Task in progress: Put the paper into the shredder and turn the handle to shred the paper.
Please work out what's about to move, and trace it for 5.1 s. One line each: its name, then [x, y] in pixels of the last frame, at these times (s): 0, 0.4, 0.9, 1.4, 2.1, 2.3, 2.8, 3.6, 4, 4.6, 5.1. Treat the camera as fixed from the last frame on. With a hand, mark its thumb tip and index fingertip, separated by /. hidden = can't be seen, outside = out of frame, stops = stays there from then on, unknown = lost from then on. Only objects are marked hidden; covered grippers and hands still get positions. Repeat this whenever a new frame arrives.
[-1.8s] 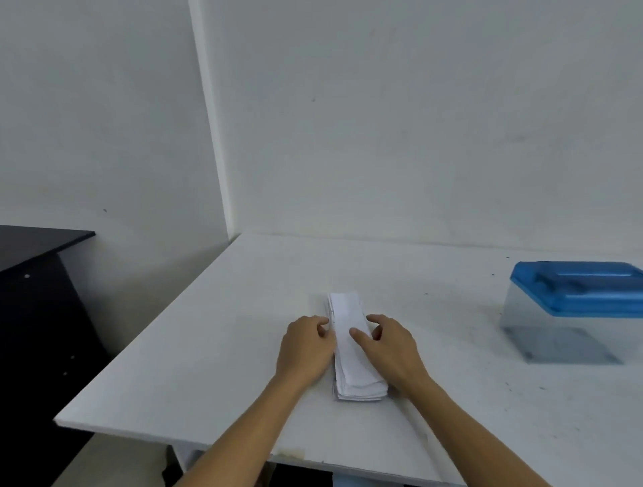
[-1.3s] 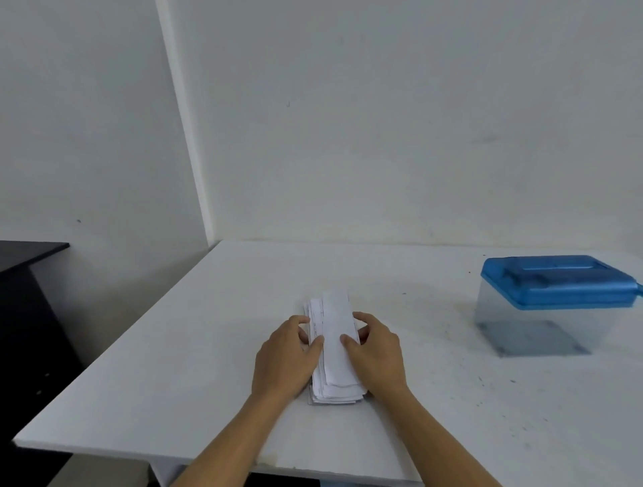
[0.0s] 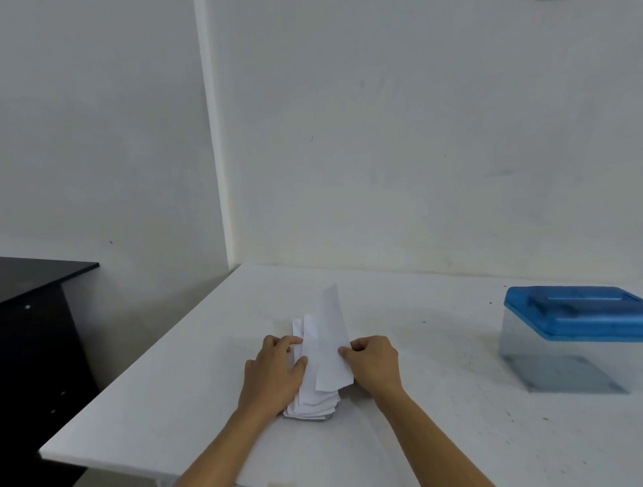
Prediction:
stack of white paper strips: [309, 374] [321, 369] [322, 373] [332, 383] stops
mostly blank white paper strips: [332, 341] [368, 337] [359, 369] [361, 375] [568, 274] [607, 279] [513, 269] [417, 235] [396, 213] [400, 235] [405, 242]
blue-lidded hand-crank paper shredder: [573, 337] [573, 337] [573, 337] [573, 337] [573, 337] [564, 348] [463, 364] [422, 364] stops
left hand: [304, 353]/[302, 340] [348, 405]/[329, 357] [334, 358]/[328, 374] [383, 387]/[361, 374] [580, 364]/[499, 297] [578, 351]/[527, 294] [438, 377]/[420, 306] [410, 247]/[403, 253] [398, 235]/[387, 228] [402, 264]/[397, 255] [391, 295]/[394, 288]
right hand: [346, 351]/[348, 366] [376, 349]/[383, 338] [364, 358]/[361, 368] [348, 357]/[379, 368] [568, 272]/[573, 255] [604, 274]/[602, 267] [514, 266]/[514, 261] [414, 238]/[412, 232] [409, 254]/[404, 241] [415, 278]/[410, 269] [415, 288]/[416, 279]

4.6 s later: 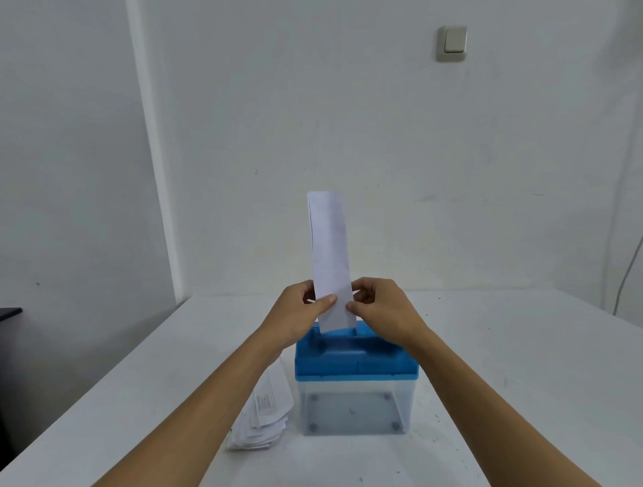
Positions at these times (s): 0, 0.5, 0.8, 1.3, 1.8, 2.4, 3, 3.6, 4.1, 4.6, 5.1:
mostly blank white paper strips: [331, 261] [338, 268] [332, 268] [335, 270] [336, 282] [335, 351] [360, 375] [346, 307] [347, 308] [346, 331] [346, 331]
left hand: [334, 287]/[329, 279] [326, 316]/[329, 309] [321, 323]/[325, 312] [330, 312]/[330, 309] [330, 315]/[325, 304] [338, 323]/[328, 325] [334, 328]/[337, 327] [338, 318]/[337, 313] [361, 328]/[341, 312] [358, 355]/[342, 317] [364, 351]/[344, 314]
right hand: [346, 299]/[342, 291] [346, 308]/[347, 300] [343, 313]/[344, 302] [369, 306]/[364, 293] [440, 395]/[429, 374] [445, 340]/[430, 343] [424, 297]/[415, 309] [419, 360]/[407, 366] [423, 417]/[432, 392] [414, 301]/[423, 297] [427, 374]/[421, 398]

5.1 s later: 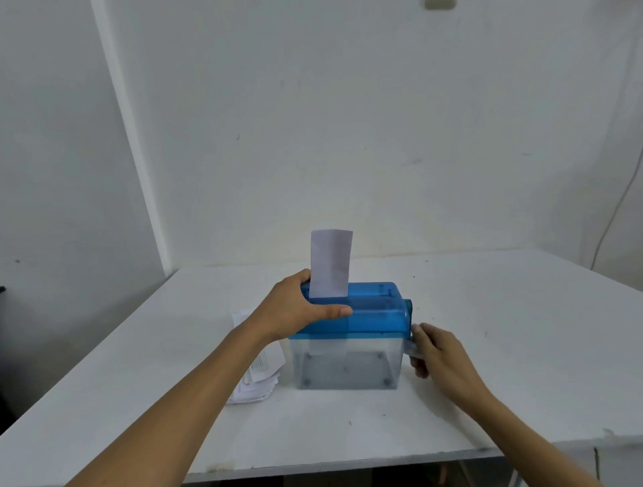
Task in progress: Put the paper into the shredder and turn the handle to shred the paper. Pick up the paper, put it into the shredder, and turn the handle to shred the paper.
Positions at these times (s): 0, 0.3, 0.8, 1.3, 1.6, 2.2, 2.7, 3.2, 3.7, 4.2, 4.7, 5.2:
white paper strips printed with tables: [266, 357] [266, 357] [266, 357] [266, 357] [266, 357] [266, 357] [266, 357] [266, 357] [266, 357] [266, 357] [242, 344] [250, 342]
left hand: [350, 307]/[331, 275] [349, 309]/[331, 275] [348, 311]/[329, 275] [352, 309]/[327, 273] [350, 309]/[329, 276] [350, 311]/[334, 284] [350, 310]/[333, 283] [350, 311]/[334, 284] [350, 310]/[335, 284] [264, 272]/[273, 275] [251, 379]/[232, 352] [244, 361]/[234, 335]
right hand: [412, 327]/[407, 350] [414, 338]/[427, 344] [398, 264]/[403, 270] [409, 328]/[409, 350] [420, 320]/[424, 346] [398, 269]/[401, 283] [416, 319]/[420, 362] [418, 263]/[428, 259] [416, 317]/[420, 324] [325, 245]/[317, 247] [222, 338]/[231, 314] [258, 355]/[273, 336]

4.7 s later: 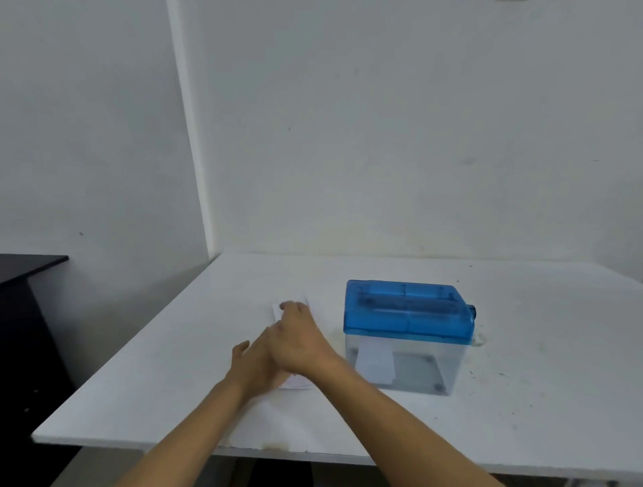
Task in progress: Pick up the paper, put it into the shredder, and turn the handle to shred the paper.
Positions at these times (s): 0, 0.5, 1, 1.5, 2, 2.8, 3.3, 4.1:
stack of white paper strips: [291, 346] [291, 346] [291, 346] [292, 352] [289, 348] [286, 350] [286, 357] [305, 343]
white paper strips printed with tables: [294, 331] [296, 330] [287, 311] [290, 326] [295, 323] [292, 315] [302, 302] [330, 213]
left hand: [298, 366]/[278, 338] [292, 347]/[281, 321] [273, 329]/[272, 336] [273, 325]/[274, 344] [264, 319]/[269, 342] [272, 324]/[279, 326] [276, 330]/[269, 350] [317, 219]/[322, 208]
right hand: [276, 323]/[283, 301] [305, 343]/[318, 326] [311, 330]/[311, 328] [299, 323]/[304, 326] [301, 328]/[304, 319] [301, 320]/[302, 312] [311, 312]/[314, 300] [337, 236]/[336, 222]

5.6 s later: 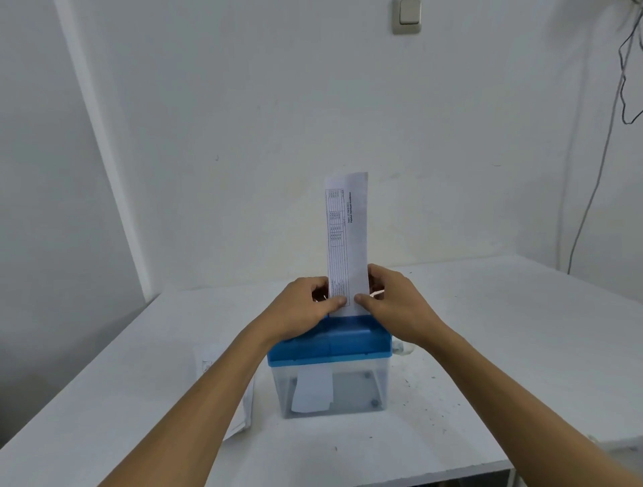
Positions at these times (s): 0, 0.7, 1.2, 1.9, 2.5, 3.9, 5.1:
white paper strips printed with tables: [348, 246] [345, 249] [345, 248] [342, 255] [350, 294] stops
left hand: [346, 294]/[344, 280] [345, 300]/[345, 289] [347, 303]/[344, 291] [360, 307]/[346, 286] [379, 331]/[351, 296] [384, 331]/[356, 292] [383, 328]/[356, 293]
right hand: [352, 292]/[350, 271] [401, 339]/[384, 305] [374, 371]/[388, 311] [405, 367]/[400, 350] unknown

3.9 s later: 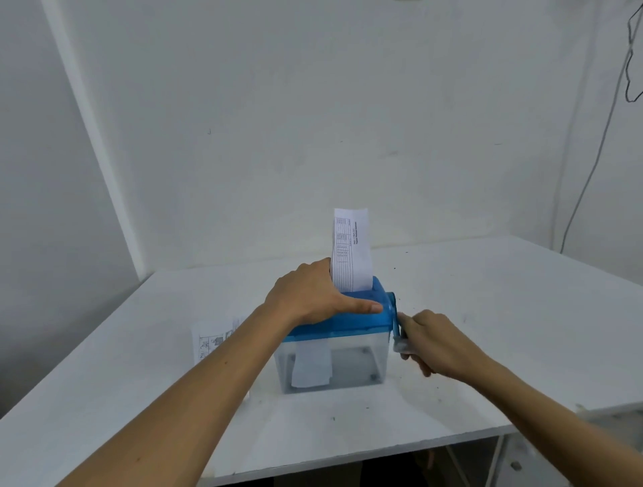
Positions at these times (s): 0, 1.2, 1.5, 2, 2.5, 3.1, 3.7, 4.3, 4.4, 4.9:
left hand: [384, 305]/[354, 268] [382, 302]/[354, 269] [385, 304]/[354, 271] [385, 306]/[353, 275] [386, 308]/[357, 276] [387, 307]/[349, 298] [386, 307]/[361, 279] stops
right hand: [398, 325]/[402, 344] [377, 301]/[387, 311] [393, 326]/[395, 348] [389, 318]/[424, 339] [373, 249]/[380, 260] [401, 329]/[407, 350] [377, 245]/[394, 258] [391, 315]/[394, 330] [393, 323]/[396, 344] [399, 317]/[424, 348]

